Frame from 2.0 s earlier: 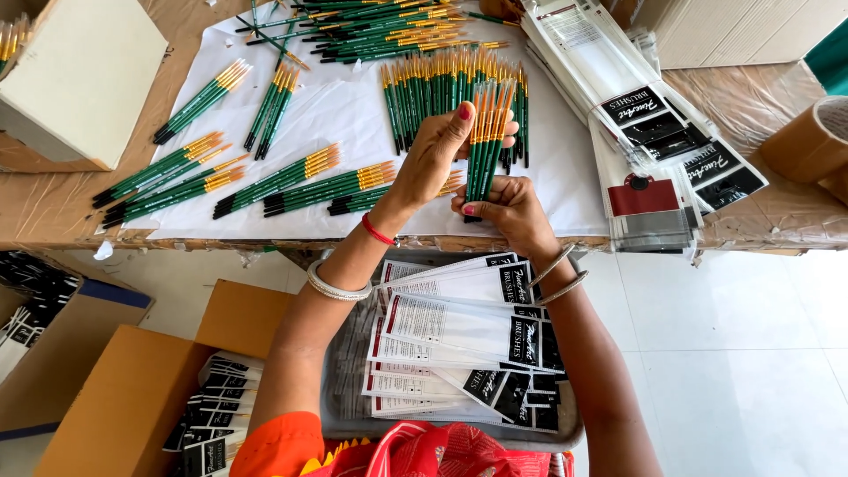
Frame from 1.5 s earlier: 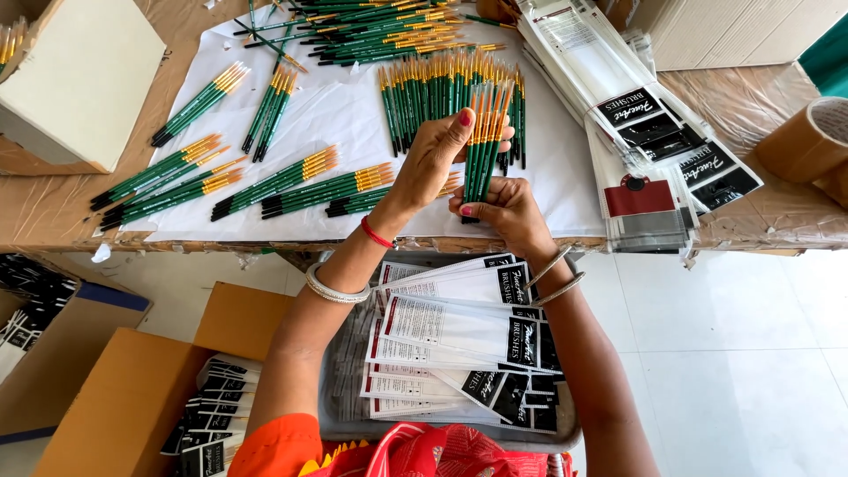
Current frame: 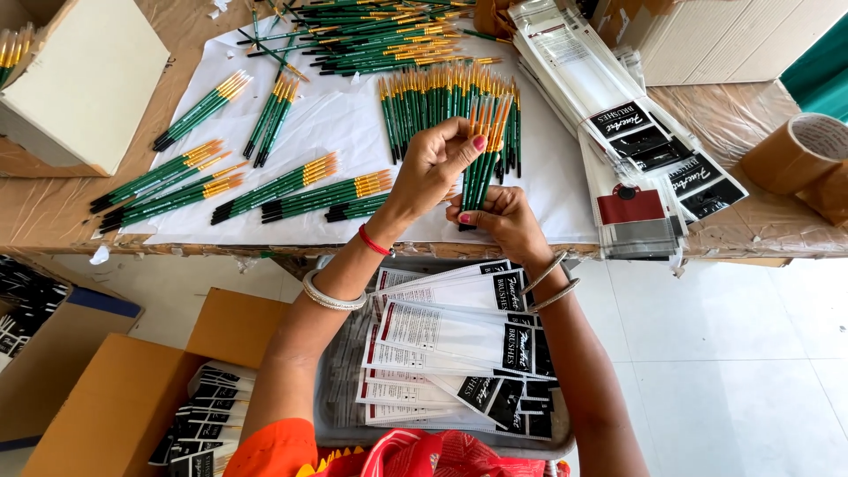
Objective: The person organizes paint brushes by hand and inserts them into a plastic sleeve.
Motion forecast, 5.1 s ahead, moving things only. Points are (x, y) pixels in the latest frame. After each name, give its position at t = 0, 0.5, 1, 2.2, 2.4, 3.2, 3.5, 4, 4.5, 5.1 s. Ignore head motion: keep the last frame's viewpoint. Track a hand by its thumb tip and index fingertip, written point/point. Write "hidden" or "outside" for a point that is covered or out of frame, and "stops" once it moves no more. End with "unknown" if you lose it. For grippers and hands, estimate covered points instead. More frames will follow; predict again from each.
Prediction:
bunch of green paint brushes: (484, 159) (486, 160) (491, 143) (501, 139) (501, 140) (501, 140) (501, 143) (499, 142) (503, 139) (503, 135)
single green paint brush: hidden (435, 78) hidden hidden hidden hidden hidden hidden hidden (450, 202)
left hand: (479, 141)/(486, 145) (432, 79)/(432, 67) outside outside outside outside outside outside outside (435, 191)/(444, 189)
right hand: (461, 217)/(456, 207) (461, 216)/(454, 206) (472, 201)/(465, 190) (480, 196)/(473, 185) stops

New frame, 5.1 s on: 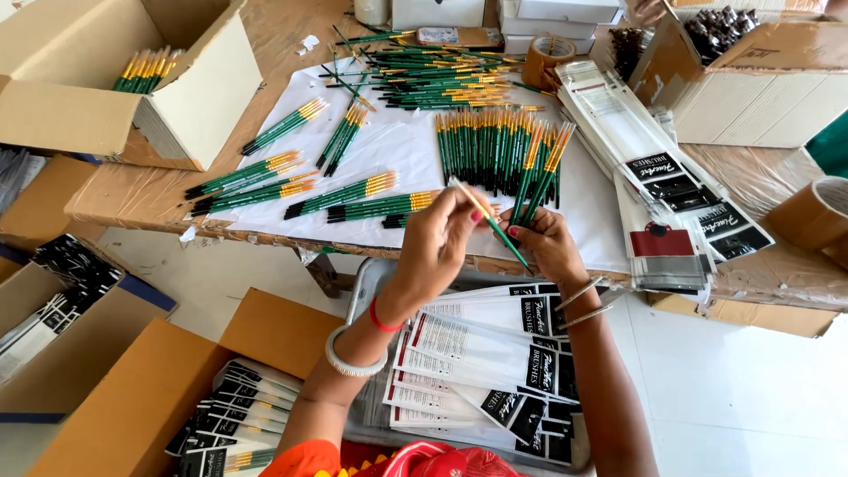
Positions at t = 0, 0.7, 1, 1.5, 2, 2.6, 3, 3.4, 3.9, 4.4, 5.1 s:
bunch of green paint brushes: (537, 179) (526, 185) (525, 185) (531, 185) (528, 187) (525, 184) (504, 218) (521, 251) (547, 299) (522, 300) (548, 310)
single green paint brush: (492, 224) (518, 179) hidden hidden hidden hidden hidden hidden hidden hidden hidden
printed plastic brush sleeve: (488, 355) (488, 355) (488, 355) (488, 355) (488, 355) (488, 355) (488, 355) (488, 355) (488, 355) (480, 309) (488, 309)
left hand: (480, 213)/(487, 213) (519, 170)/(518, 163) (545, 182)/(545, 170) (518, 138)/(544, 156) (516, 142)/(548, 166) (549, 182)/(546, 172) (508, 154)/(500, 180) (583, 278)/(558, 310) (429, 303)/(435, 298) (418, 281)/(417, 277) (481, 298)/(483, 263)
right hand: (511, 230)/(504, 219) (506, 234)/(498, 222) (503, 235)/(497, 224) (504, 234)/(495, 223) (502, 236)/(498, 226) (498, 235)/(497, 229) (482, 248)/(515, 191) (573, 226)/(590, 224) (499, 281)/(510, 286) (502, 309)/(500, 300) (499, 337)/(499, 307)

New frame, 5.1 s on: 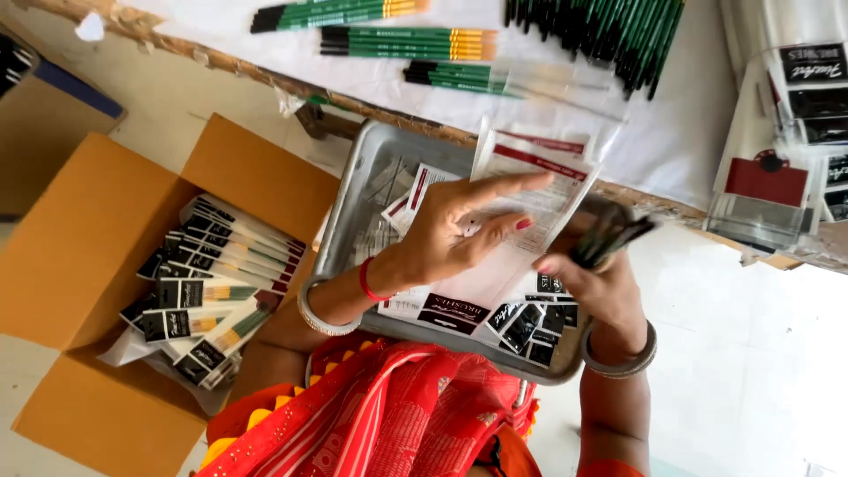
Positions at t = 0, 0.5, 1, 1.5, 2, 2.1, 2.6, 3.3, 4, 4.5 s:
bunch of green paint brushes: (603, 244) (653, 211) (665, 191) (715, 132) (592, 167) (589, 158) hidden hidden hidden hidden
printed plastic brush sleeve: (517, 219) (522, 243) (515, 245) (515, 229) (597, 143) (609, 133) (474, 106) (500, 276) (485, 253) (493, 246)
bunch of green paint brushes: (464, 77) (464, 77) (464, 77) (464, 77) (464, 77) (464, 77) (464, 77) (464, 77) (466, 78) (761, 79)
left hand: (528, 226)/(549, 185) (529, 232)/(553, 171) (516, 243)/(543, 215) (551, 224)/(558, 201) (582, 203)/(558, 177) (584, 201)/(555, 180) (481, 167)/(497, 94) (490, 287)/(486, 275) (464, 230)/(461, 221) (479, 228)/(478, 212)
right hand: (531, 265)/(537, 226) (598, 179)/(581, 189) (611, 162)/(595, 181) (773, 71)/(742, 67) (584, 221)/(624, 169) (532, 215)/(560, 167) (520, 247)/(531, 202) (532, 257)/(487, 241) (474, 113)/(488, 69) (713, 66)/(693, 81)

